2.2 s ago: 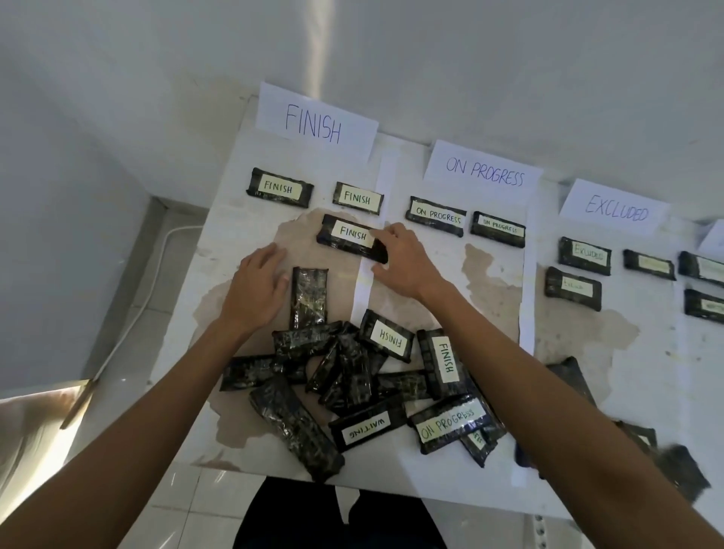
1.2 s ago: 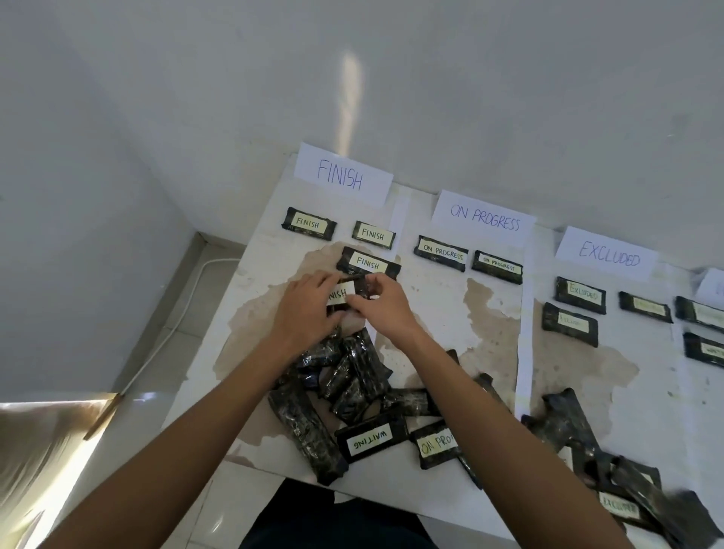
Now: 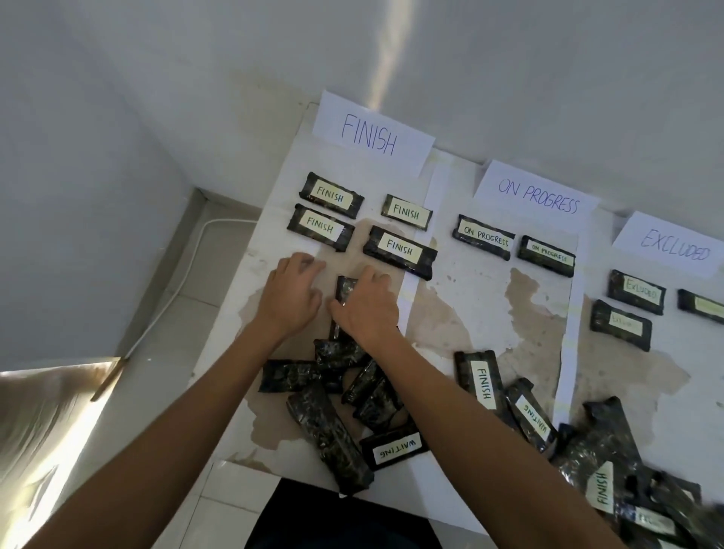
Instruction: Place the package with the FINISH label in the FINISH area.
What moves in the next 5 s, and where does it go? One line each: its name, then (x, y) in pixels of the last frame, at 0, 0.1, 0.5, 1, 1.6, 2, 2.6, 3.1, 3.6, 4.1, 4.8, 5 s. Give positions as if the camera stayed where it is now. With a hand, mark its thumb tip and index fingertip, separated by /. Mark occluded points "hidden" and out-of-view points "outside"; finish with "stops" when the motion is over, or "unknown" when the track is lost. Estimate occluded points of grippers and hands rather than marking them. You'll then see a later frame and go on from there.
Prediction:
black package labeled FINISH: (399, 251) (399, 251) (399, 251) (399, 251) (399, 251) (396, 237) (389, 218) (394, 222) stops
black package labeled FINISH: (320, 228) (320, 228) (320, 228) (320, 228) (320, 228) (324, 228) (327, 216) (323, 211) stops
black package labeled FINISH: (345, 297) (348, 297) (376, 304) (404, 330) (384, 284) (382, 267) (374, 248) stops
black package labeled ON PROGRESS: (397, 373) (397, 373) (397, 373) (397, 373) (397, 373) (397, 373) (397, 373) (399, 374) (405, 373) (410, 343) (462, 333) (494, 330)
left hand: (315, 292)/(319, 262) (315, 297)/(318, 267) (358, 331)/(352, 284) (375, 357)/(385, 294) (334, 280)/(337, 241) (339, 237)/(336, 205) (342, 216)/(335, 182) (345, 307)/(350, 276) (372, 364)/(386, 330) (395, 362)/(410, 316) (460, 355)/(450, 298) (486, 339)/(496, 312)
right hand: (328, 295)/(365, 277) (329, 291)/(364, 277) (375, 318)/(388, 274) (411, 356)/(420, 306) (389, 302)/(405, 270) (375, 285)/(397, 227) (368, 270)/(389, 209) (375, 340)/(390, 309) (405, 363)/(408, 349) (454, 364)/(451, 362) (465, 328)/(475, 309) (495, 315)/(495, 305)

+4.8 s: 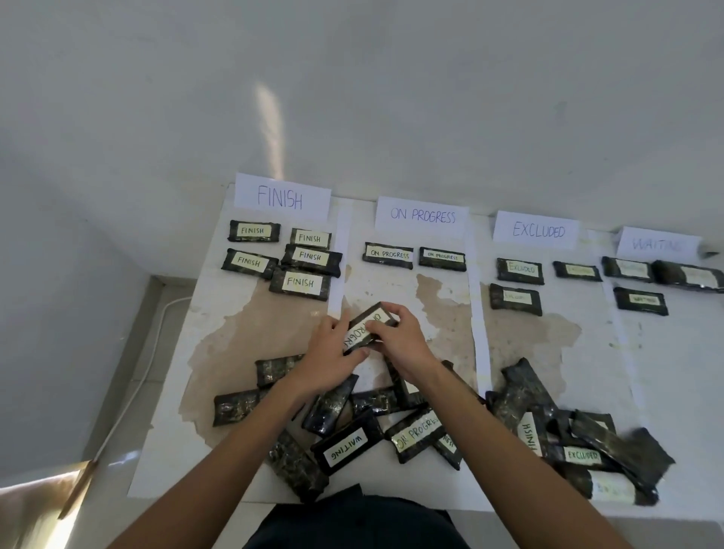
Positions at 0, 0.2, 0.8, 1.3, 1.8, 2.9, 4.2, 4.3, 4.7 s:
black package labeled ON PROGRESS: (368, 328) (391, 320) (382, 284) stops
black package labeled FINISH: (407, 383) (407, 383) (407, 383) (407, 383) (401, 371) (236, 299) (236, 284) stops
black package labeled WAITING: (279, 369) (279, 369) (279, 369) (279, 369) (279, 369) (279, 369) (287, 345) (300, 343) (341, 333)
left hand: (366, 344)/(352, 303) (383, 327)/(388, 305) (381, 289)/(384, 288) (376, 309)/(372, 301) (373, 356)/(369, 340) (233, 321)/(227, 289) (276, 376)/(270, 333) (291, 370)/(285, 328) (332, 354)/(327, 317)
right hand: (368, 324)/(377, 308) (391, 309)/(394, 302) (393, 302)/(392, 274) (396, 296)/(393, 269) (391, 389)/(411, 350) (242, 314)/(237, 287) (291, 361)/(279, 325) (305, 361)/(297, 326) (348, 347)/(354, 306)

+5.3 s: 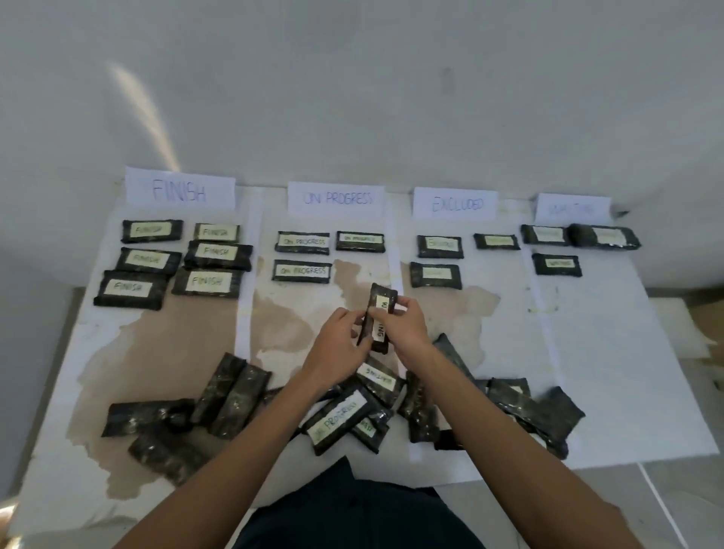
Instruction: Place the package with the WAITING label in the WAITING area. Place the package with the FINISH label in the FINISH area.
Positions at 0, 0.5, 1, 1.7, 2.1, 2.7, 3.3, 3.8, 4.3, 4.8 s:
black package labeled WAITING: (378, 317) (512, 297) (591, 273) (602, 274) stops
black package labeled FINISH: (554, 413) (554, 413) (554, 413) (554, 413) (553, 414) (577, 409) (530, 361) (394, 324) (217, 325) (197, 324)
left hand: (372, 333)/(369, 307) (495, 312)/(495, 293) (526, 293)/(518, 266) (532, 316)/(525, 294) (528, 380)/(524, 357) (559, 407)/(556, 387) (515, 350)/(506, 329) (342, 331)/(324, 308) (179, 347)/(166, 320) (161, 354)/(153, 330)
right hand: (373, 309)/(389, 300) (516, 312)/(521, 285) (606, 281)/(596, 259) (602, 298)/(588, 271) (577, 413)/(543, 380) (605, 418)/(597, 397) (546, 380)/(529, 339) (409, 347)/(398, 303) (229, 343)/(231, 305) (215, 342)/(211, 309)

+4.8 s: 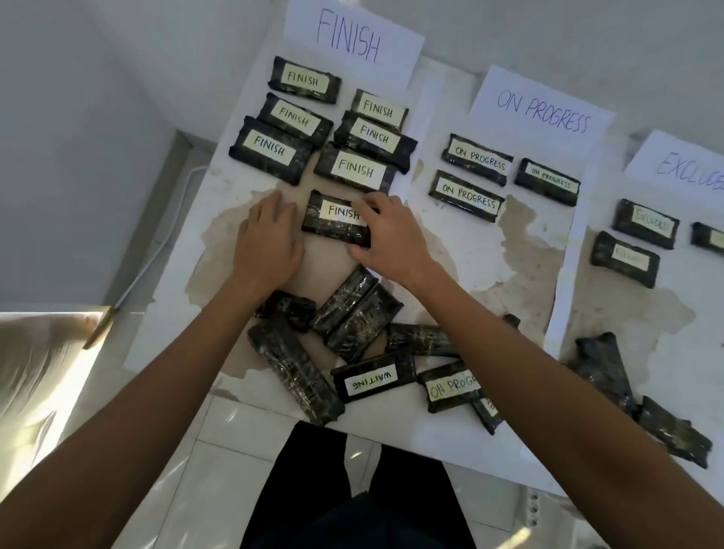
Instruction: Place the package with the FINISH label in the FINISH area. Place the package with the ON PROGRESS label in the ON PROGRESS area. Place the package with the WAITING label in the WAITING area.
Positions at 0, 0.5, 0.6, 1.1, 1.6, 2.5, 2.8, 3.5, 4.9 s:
black package labeled ON PROGRESS: (344, 300) (341, 303) (336, 297) (357, 277) (429, 290) (538, 222) (527, 222) (541, 229) (541, 229)
black package labeled WAITING: (521, 352) (521, 352) (521, 352) (521, 352) (521, 352) (521, 352) (521, 352) (520, 356) outside
left hand: (294, 238)/(290, 208) (315, 272)/(317, 247) (326, 280)/(326, 256) (337, 292)/(345, 250) (417, 317)/(419, 280) (464, 256)/(465, 228) (459, 261)/(461, 236) (473, 316)/(474, 291) outside
right hand: (352, 246)/(356, 206) (366, 279)/(351, 269) (372, 277)/(361, 270) (386, 293)/(380, 245) (437, 288)/(442, 277) (543, 232)/(532, 208) (531, 237)/(528, 207) (502, 351)/(504, 302) outside

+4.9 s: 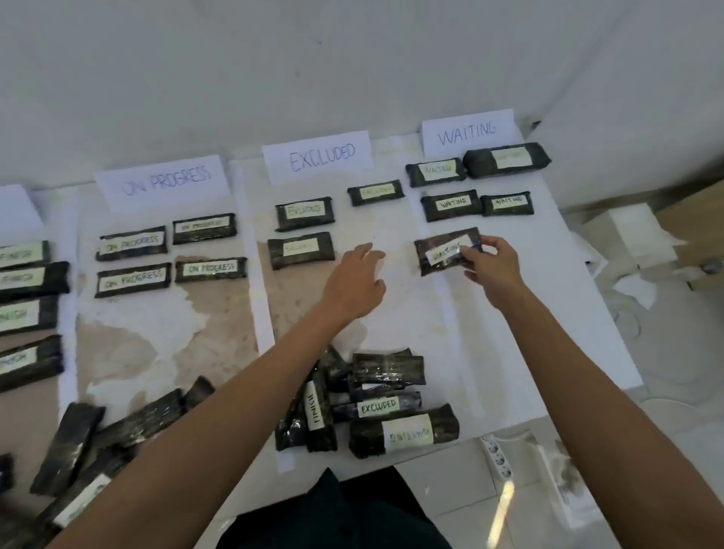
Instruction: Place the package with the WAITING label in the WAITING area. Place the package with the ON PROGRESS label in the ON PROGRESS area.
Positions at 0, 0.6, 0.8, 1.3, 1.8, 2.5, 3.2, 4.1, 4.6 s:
black package labeled WAITING: (448, 250) (459, 235) stops
black package labeled ON PROGRESS: (388, 369) (388, 369) (388, 369) (392, 369) (393, 354) (386, 351) (267, 335) (224, 311) (226, 311)
left hand: (378, 277)/(381, 249) (398, 271)/(399, 245) (394, 275)/(395, 251) (364, 353)/(367, 330) (348, 373)/(350, 341) (340, 365)/(341, 328) (219, 365)/(213, 330) (208, 361)/(199, 327) (266, 381)/(261, 351)
right hand: (462, 248)/(473, 240) (473, 231)/(482, 230) (476, 235)/(491, 231) (403, 376)/(396, 331) (414, 371)/(406, 350) (408, 364)/(407, 335) (283, 353)/(282, 313) (262, 313)/(253, 288) (282, 345)/(302, 315)

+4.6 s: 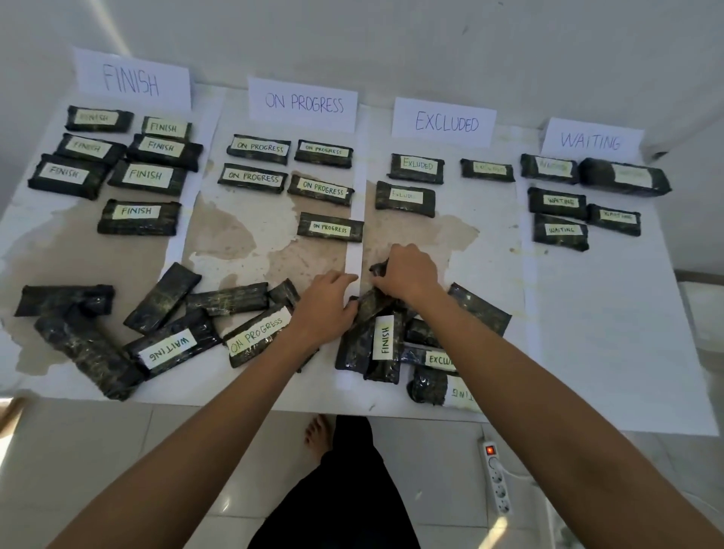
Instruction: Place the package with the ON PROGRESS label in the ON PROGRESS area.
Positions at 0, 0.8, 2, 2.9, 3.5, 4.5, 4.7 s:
black package labeled ON PROGRESS: (330, 228) (330, 228) (330, 228) (311, 212) (317, 215) stops
black package labeled ON PROGRESS: (390, 280) (417, 285) (282, 226) (250, 206) (244, 209) stops
black package labeled ON PROGRESS: (260, 333) (260, 333) (260, 333) (260, 333) (253, 344) (301, 255) (299, 256)
left hand: (354, 297)/(353, 271) (382, 290)/(378, 262) (271, 249)/(279, 200) (236, 222)/(245, 190) (231, 322)/(238, 292) (237, 286)/(245, 251) (239, 292)/(245, 260)
right hand: (371, 275)/(394, 255) (434, 308)/(435, 266) (335, 248)/(338, 237) (327, 227)/(315, 211) (276, 345)/(258, 317) (308, 275)/(321, 241) (310, 274)/(317, 241)

